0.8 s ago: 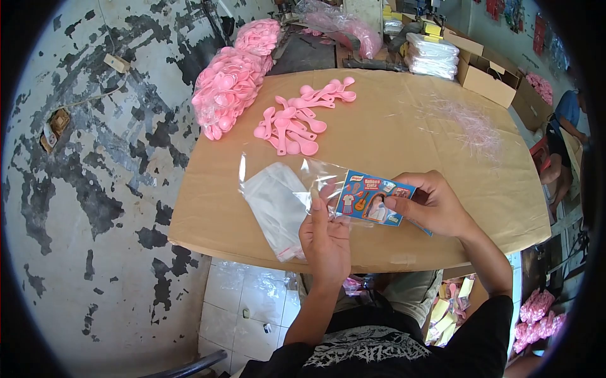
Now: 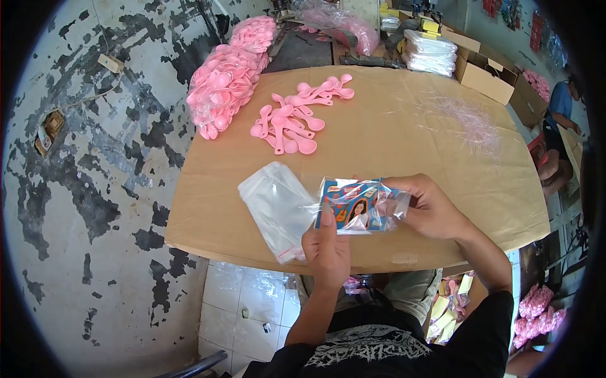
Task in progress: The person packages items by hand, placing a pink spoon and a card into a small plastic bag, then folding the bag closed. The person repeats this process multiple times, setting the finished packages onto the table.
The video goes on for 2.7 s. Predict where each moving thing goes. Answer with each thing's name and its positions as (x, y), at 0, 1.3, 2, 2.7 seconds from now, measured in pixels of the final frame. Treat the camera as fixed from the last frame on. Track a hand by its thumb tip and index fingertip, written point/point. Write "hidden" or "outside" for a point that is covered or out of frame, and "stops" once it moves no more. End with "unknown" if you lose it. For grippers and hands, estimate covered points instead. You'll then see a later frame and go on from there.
small clear plastic bag: (360, 205) (279, 194) (334, 189) (365, 123)
blue printed card: (353, 205) (251, 208) (316, 207) (361, 157)
pink plastic spoon: (338, 84) (364, 78) (364, 177) (354, 135)
left hand: (325, 215)/(329, 181) (259, 208)/(240, 185) (295, 208)/(307, 175) (377, 146)/(382, 127)
right hand: (373, 207)/(381, 210) (368, 76)/(362, 78) (376, 173)/(365, 162) (378, 73)/(372, 68)

